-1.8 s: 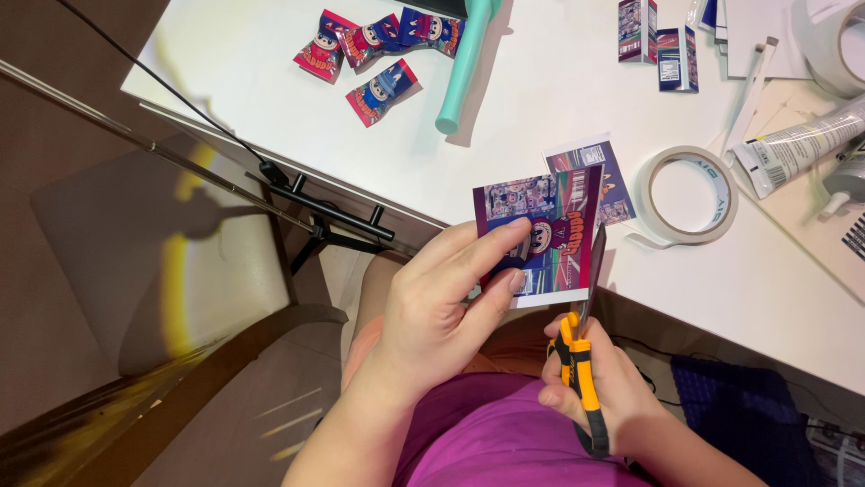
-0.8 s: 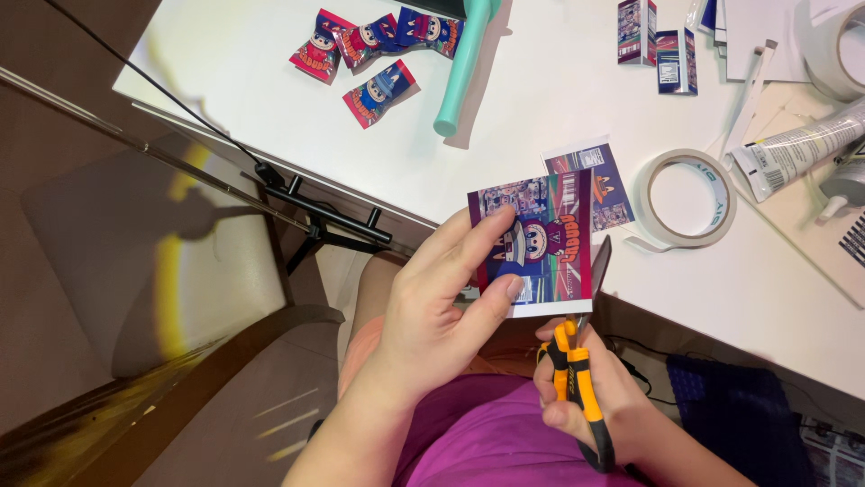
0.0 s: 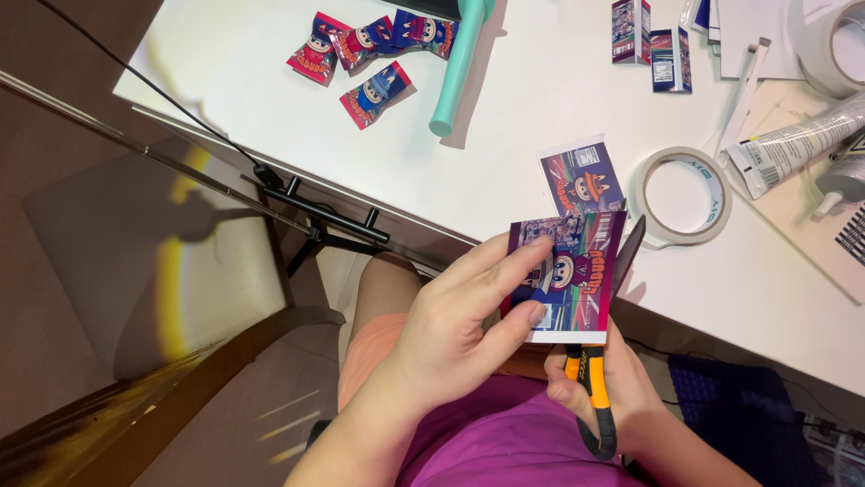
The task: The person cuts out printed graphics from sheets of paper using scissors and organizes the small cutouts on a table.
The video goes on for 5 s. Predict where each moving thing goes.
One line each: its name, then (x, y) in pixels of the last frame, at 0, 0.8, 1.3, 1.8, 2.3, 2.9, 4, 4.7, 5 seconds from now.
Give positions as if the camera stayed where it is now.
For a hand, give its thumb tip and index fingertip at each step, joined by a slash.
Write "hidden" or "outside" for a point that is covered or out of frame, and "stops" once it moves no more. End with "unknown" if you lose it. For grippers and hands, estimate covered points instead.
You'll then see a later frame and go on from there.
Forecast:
orange and black scissors: (595, 352) (594, 352) (589, 351) (590, 350) (598, 319) (617, 310) (622, 327) (625, 344) (649, 348)
red-edged printed graphic with grey-hat character: (565, 276) (568, 276) (566, 272) (566, 272) (507, 214) (515, 184) (539, 172) stops
left hand: (537, 304)/(541, 246) (539, 305)/(543, 243) (537, 301)/(541, 243) (538, 300)/(541, 240) (489, 238)/(492, 185) (499, 206)/(497, 187) (585, 297)/(561, 298) (595, 228)/(605, 212) (590, 215)/(587, 221)
right hand: (546, 383)/(557, 317) (547, 375)/(562, 323) (543, 372)/(563, 325) (545, 365)/(566, 315) (554, 352)/(586, 297) (575, 350)/(606, 292) (627, 330)/(599, 297) (655, 357)/(616, 321) (684, 363)/(637, 323)

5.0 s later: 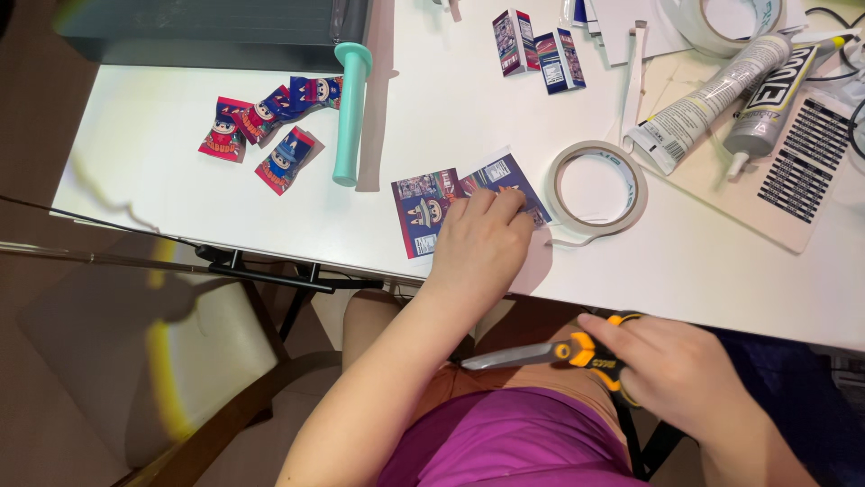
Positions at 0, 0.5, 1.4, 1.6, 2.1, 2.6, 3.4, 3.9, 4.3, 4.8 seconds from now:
orange and black scissors: (574, 352) (657, 218) (622, 196) stops
left hand: (517, 225)/(515, 230) (454, 200)/(460, 197) (504, 290)/(500, 287) (503, 290)/(501, 287) (496, 291)/(498, 289) (505, 292)/(501, 289) (497, 270)/(500, 265) (523, 280)/(525, 284) (538, 280)/(542, 277) (529, 277)/(530, 261)
right hand: (641, 349)/(584, 319) (680, 279)/(682, 214) (525, 222)/(503, 216) (519, 226)/(504, 218) (537, 228)/(534, 235) (528, 230)/(523, 213) (617, 241)/(609, 234) (533, 285)/(536, 261) (544, 276)/(538, 262) (701, 171)/(761, 129)

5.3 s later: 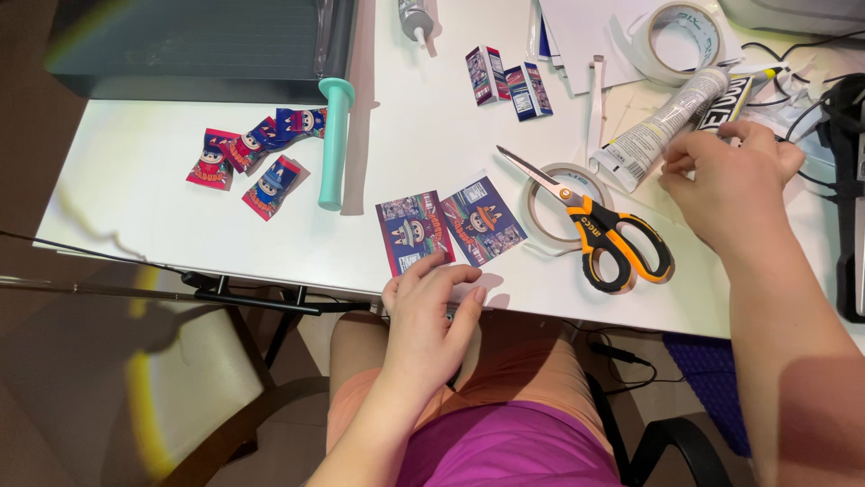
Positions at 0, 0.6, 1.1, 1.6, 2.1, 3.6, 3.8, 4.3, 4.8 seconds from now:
orange and black scissors: (588, 216) (588, 216) (588, 216) (588, 216) (582, 216) (602, 277) (606, 278) (560, 306) (493, 376)
blue printed graphic with orange-hat character: (482, 221) (482, 221) (482, 221) (482, 221) (482, 221) (503, 229) (500, 220) (439, 226) (439, 267)
left hand: (478, 294)/(478, 279) (472, 293)/(472, 278) (468, 292)/(467, 280) (469, 288)/(468, 276) (459, 275)/(456, 260) (474, 183)/(479, 167) (488, 166)/(484, 170) (367, 215)/(382, 196) (404, 295)/(362, 234)
right hand: (670, 172)/(672, 167) (658, 174)/(660, 173) (655, 159)/(660, 172) (690, 193)/(664, 183) (618, 262)/(630, 205) (572, 334)/(579, 270) (574, 337)/(580, 272) (547, 354)/(544, 305) (516, 440)/(494, 323)

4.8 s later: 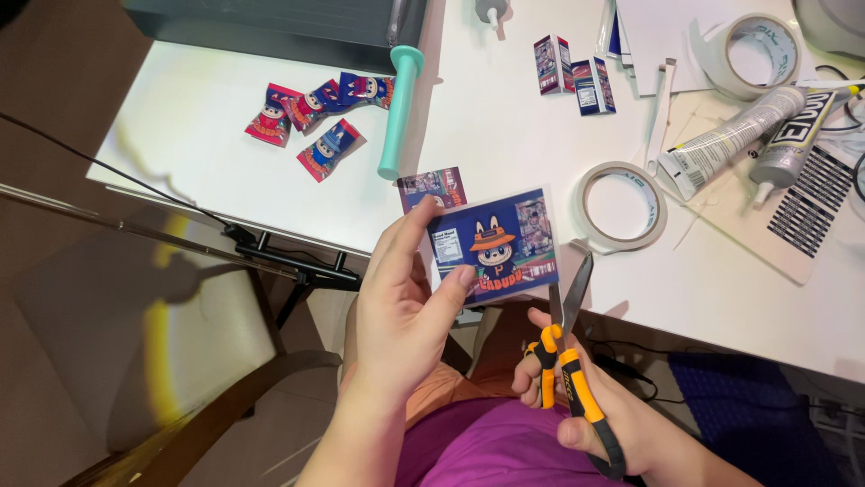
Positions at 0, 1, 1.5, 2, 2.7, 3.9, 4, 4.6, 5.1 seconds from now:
orange and black scissors: (562, 354) (565, 357) (567, 354) (570, 355) (573, 348) (572, 347) (574, 345) (581, 348) (616, 313)
blue printed graphic with orange-hat character: (495, 248) (501, 268) (501, 267) (506, 267) (510, 269) (509, 272) (513, 276) (520, 286) (525, 304)
left hand: (465, 269)/(429, 203) (470, 287)/(442, 223) (469, 288)/(443, 223) (474, 288)/(449, 225) (478, 288)/(450, 224) (479, 290)/(460, 230) (483, 292)/(463, 231) (491, 302)/(471, 240) (495, 312)/(489, 249)
right hand: (560, 425)/(534, 312) (556, 428)/(531, 330) (557, 424)/(534, 328) (547, 415)/(535, 338) (542, 398)/(539, 340) (544, 398)/(527, 328) (542, 392)/(529, 318) (543, 389)/(542, 329) (591, 388)/(579, 314)

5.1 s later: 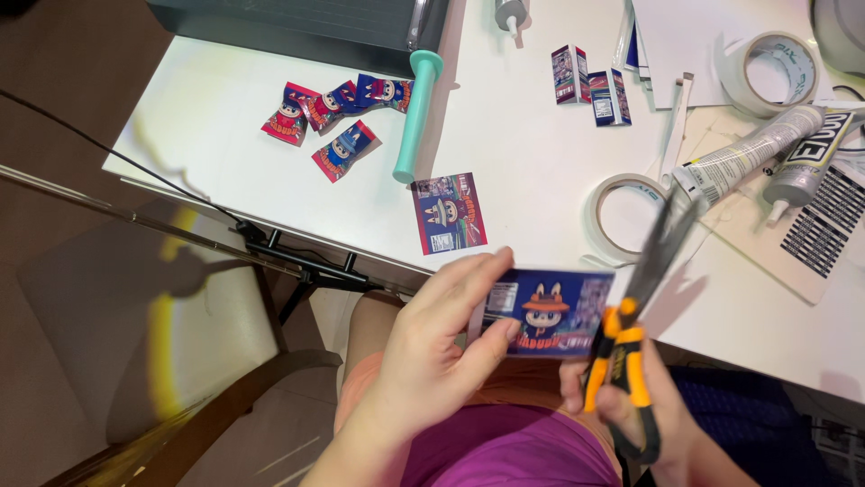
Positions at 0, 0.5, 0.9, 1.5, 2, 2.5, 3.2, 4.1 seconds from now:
orange and black scissors: (627, 325) (669, 291) (664, 284) (563, 366) (557, 367) (556, 368) (562, 366) (561, 360)
blue printed graphic with orange-hat character: (543, 313) (535, 337) (526, 293) (498, 260) (499, 265) (498, 267) (505, 268) (508, 265)
left hand: (510, 319)/(507, 256) (525, 334)/(505, 239) (534, 338)/(529, 283) (499, 305)/(491, 237) (500, 312)/(492, 243) (497, 316)/(489, 245) (504, 317)/(498, 246) (507, 314)/(499, 244)
right hand: (602, 399)/(590, 324) (587, 343)/(619, 286) (581, 327)/(616, 279) (558, 441)/(526, 335) (551, 444)/(523, 335) (549, 445)/(521, 339) (539, 432)/(527, 358) (531, 409)/(527, 360)

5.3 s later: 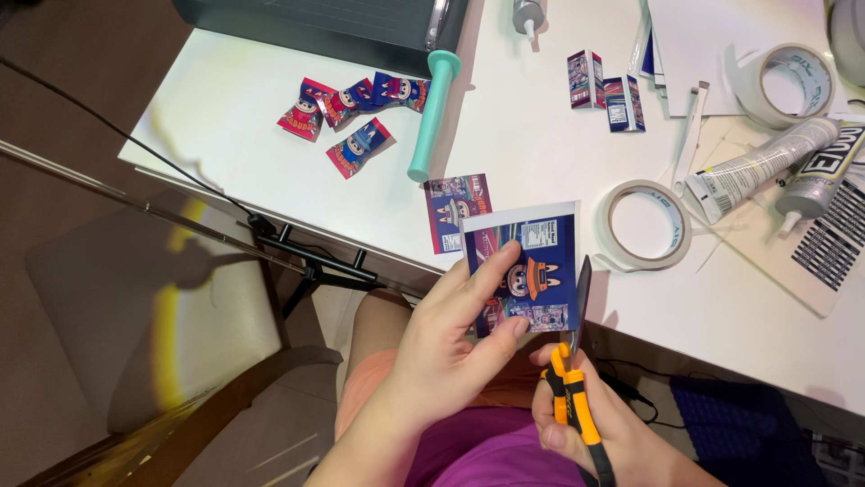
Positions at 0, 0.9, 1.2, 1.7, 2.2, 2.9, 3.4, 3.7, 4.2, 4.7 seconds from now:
orange and black scissors: (569, 368) (585, 367) (584, 366) (583, 366) (587, 361) (618, 276) (617, 276) (563, 349) (564, 356) (565, 359)
blue printed graphic with orange-hat character: (523, 271) (549, 299) (551, 299) (552, 300) (545, 303) (514, 322) (510, 293) (493, 260) (502, 263) (507, 270)
left hand: (518, 319)/(511, 245) (538, 342)/(542, 276) (539, 343)/(543, 276) (537, 344)/(542, 278) (535, 347)/(540, 280) (502, 320)/(507, 263) (513, 326)/(505, 294) (501, 301)/(486, 261) (508, 305)/(497, 264) (512, 309)/(502, 270)
right hand: (540, 425)/(531, 360) (544, 401)/(544, 338) (543, 397)/(544, 333) (541, 395)/(543, 333) (545, 394)/(544, 337) (557, 331)/(582, 276) (556, 333)/(579, 270) (552, 427)/(529, 322) (555, 437)/(532, 323) (555, 436)/(534, 332)

